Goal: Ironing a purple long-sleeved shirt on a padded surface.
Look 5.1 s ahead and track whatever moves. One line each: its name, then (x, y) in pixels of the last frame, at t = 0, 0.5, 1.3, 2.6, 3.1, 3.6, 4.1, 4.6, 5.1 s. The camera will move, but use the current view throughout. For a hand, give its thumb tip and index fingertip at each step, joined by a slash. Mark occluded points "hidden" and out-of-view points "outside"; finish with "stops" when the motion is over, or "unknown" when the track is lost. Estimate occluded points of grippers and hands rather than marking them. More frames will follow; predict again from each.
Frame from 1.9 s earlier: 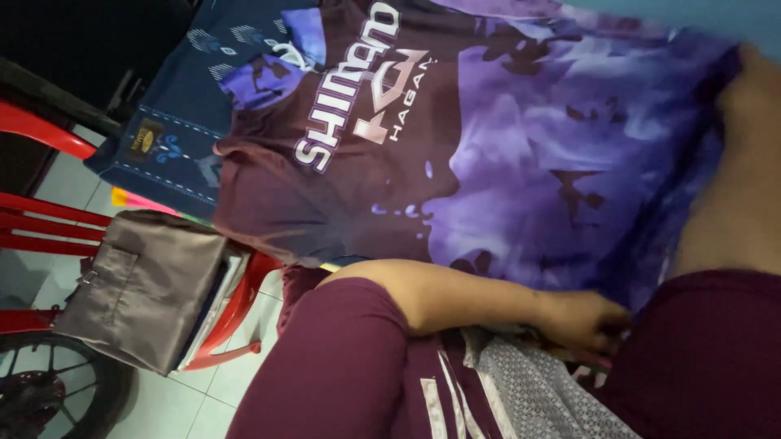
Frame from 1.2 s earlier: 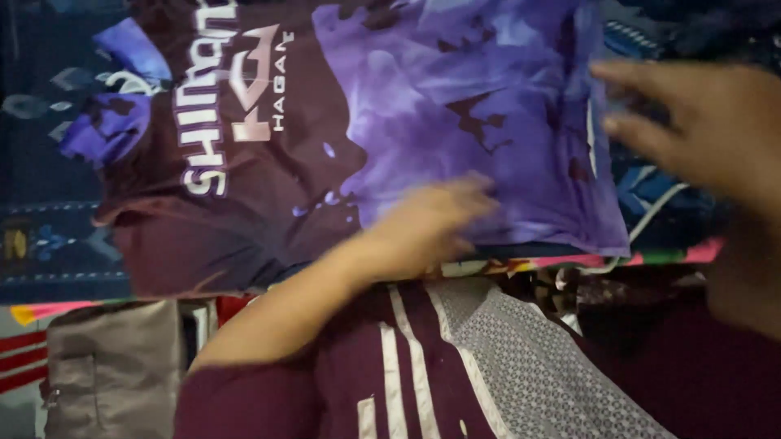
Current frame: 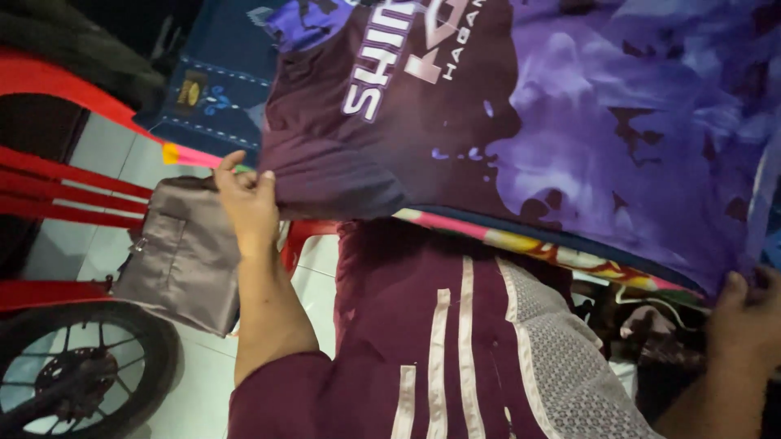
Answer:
left hand: (267, 175)/(242, 155) (256, 87)/(252, 94) outside (333, 23)/outside outside (289, 5)/outside outside outside outside
right hand: (736, 279)/(756, 270) (733, 259)/(739, 258) (700, 255)/(711, 243) (709, 259)/(719, 247) (702, 263)/(714, 249) (702, 262)/(712, 248) (704, 259)/(714, 246) (699, 260)/(712, 248) (699, 242)/(711, 236)

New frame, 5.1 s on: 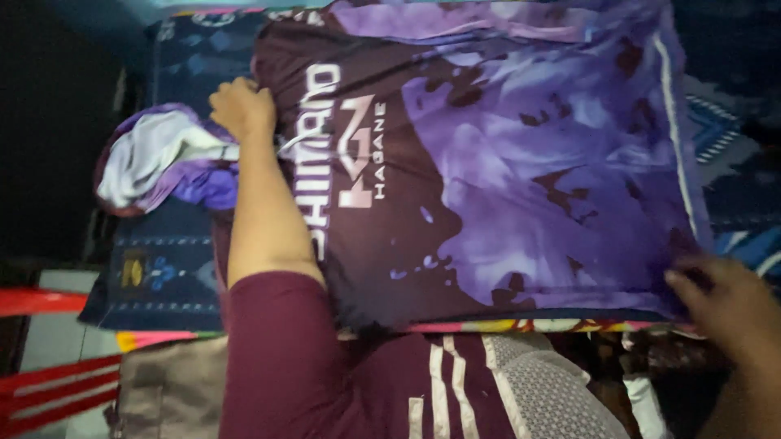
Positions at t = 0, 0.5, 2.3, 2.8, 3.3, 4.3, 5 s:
purple hooded Shimano shirt: (439, 159) (434, 168) (427, 177) (422, 141) (461, 175) (455, 175) (463, 192)
left hand: (263, 91)/(253, 86) (264, 76)/(242, 77) (206, 59)/(200, 60) (292, 245)/(263, 211) (284, 267)/(256, 244) (225, 326)/(210, 311) (220, 291)/(199, 281)
right hand: (668, 274)/(675, 262) (638, 43)/(660, 49) (645, 17)/(656, 16) unknown

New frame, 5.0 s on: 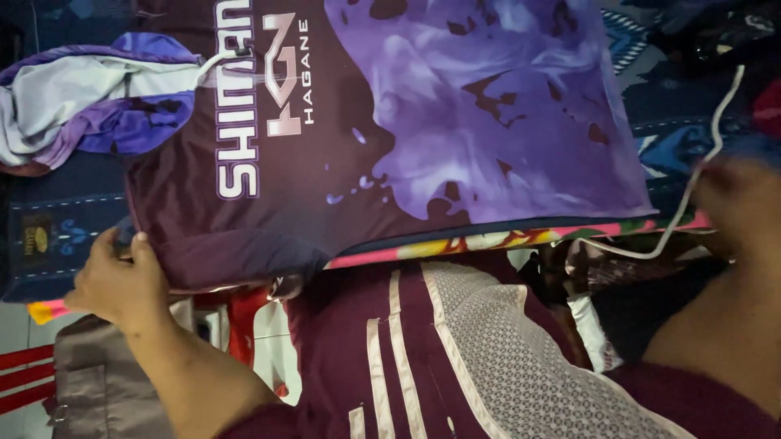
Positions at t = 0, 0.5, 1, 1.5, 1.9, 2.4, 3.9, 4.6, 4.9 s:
purple hooded Shimano shirt: (372, 91) (367, 71) (349, 75) (351, 73) (354, 76) (341, 74) stops
black and chrome clothes iron: (720, 43) (606, 59) (496, 75) (284, 151) (226, 153) (257, 183) (157, 130) (176, 192) (144, 192)
left hand: (140, 238)/(115, 229) (158, 214)/(136, 209) (149, 214)/(135, 216) (147, 219)/(140, 223) (148, 221)/(140, 229) (129, 235)/(102, 234) (157, 225)/(97, 235) (105, 243)/(89, 247) (103, 253)/(90, 241)

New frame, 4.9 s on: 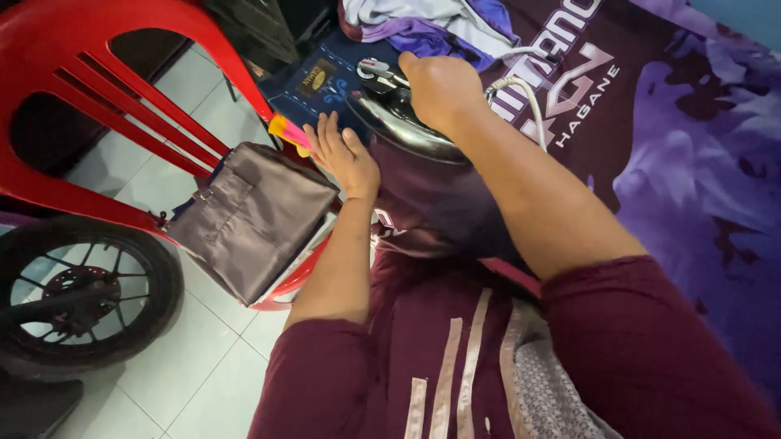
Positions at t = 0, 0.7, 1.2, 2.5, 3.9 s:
black and chrome clothes iron: (405, 112) (534, 164) (508, 89) (522, 109) (572, 116)
left hand: (344, 130)/(334, 114) (454, 135)/(431, 99) (455, 138)/(428, 102) (452, 135)/(422, 100) (452, 137)/(421, 99)
right hand: (439, 90)/(416, 77) (567, 158)/(574, 139) (547, 67)/(540, 56) (555, 94)/(551, 75) (611, 100)/(615, 77)

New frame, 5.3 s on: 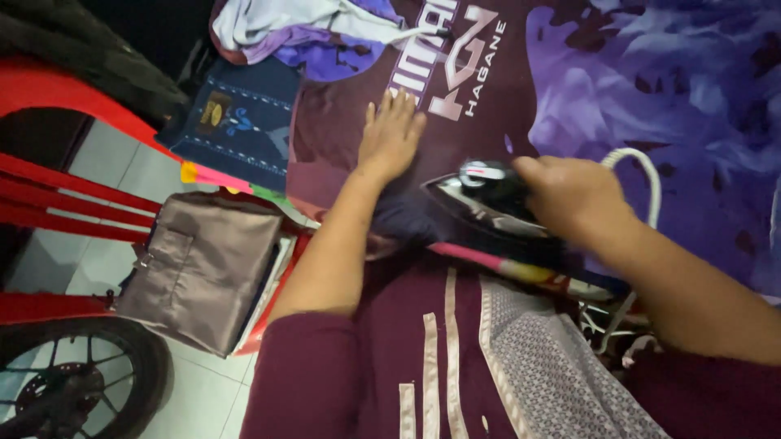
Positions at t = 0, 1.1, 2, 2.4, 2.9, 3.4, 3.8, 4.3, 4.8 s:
black and chrome clothes iron: (494, 207) (537, 186) (633, 72) (587, 210) (721, 187) (753, 176) (683, 291) (591, 257) (735, 267)
left hand: (423, 118)/(413, 96) (350, 116)/(332, 89) (352, 115)/(332, 86) (350, 119)/(330, 90) (348, 115)/(328, 88) stops
right hand: (540, 192)/(527, 173) (577, 191)/(582, 167) (672, 56)/(683, 35) (630, 221)/(631, 198) (759, 194)/outside outside (739, 306)/(737, 271) (650, 263)/(637, 235) (772, 263)/outside

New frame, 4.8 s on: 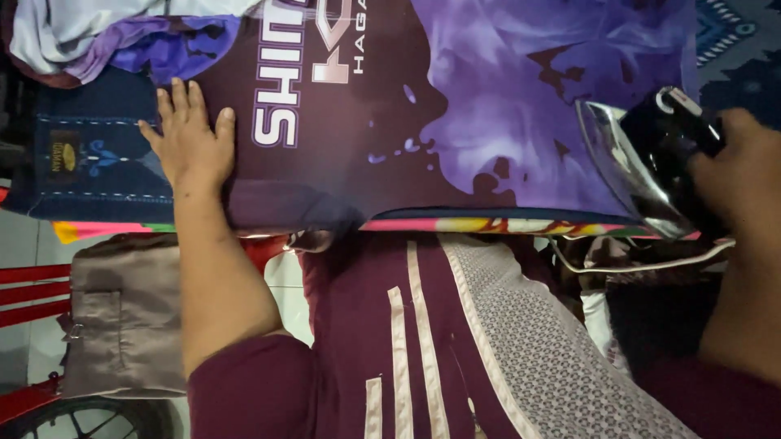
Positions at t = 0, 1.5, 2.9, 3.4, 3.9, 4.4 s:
black and chrome clothes iron: (653, 161) outside outside outside outside outside
right hand: (684, 148)/(705, 130) outside outside outside outside outside

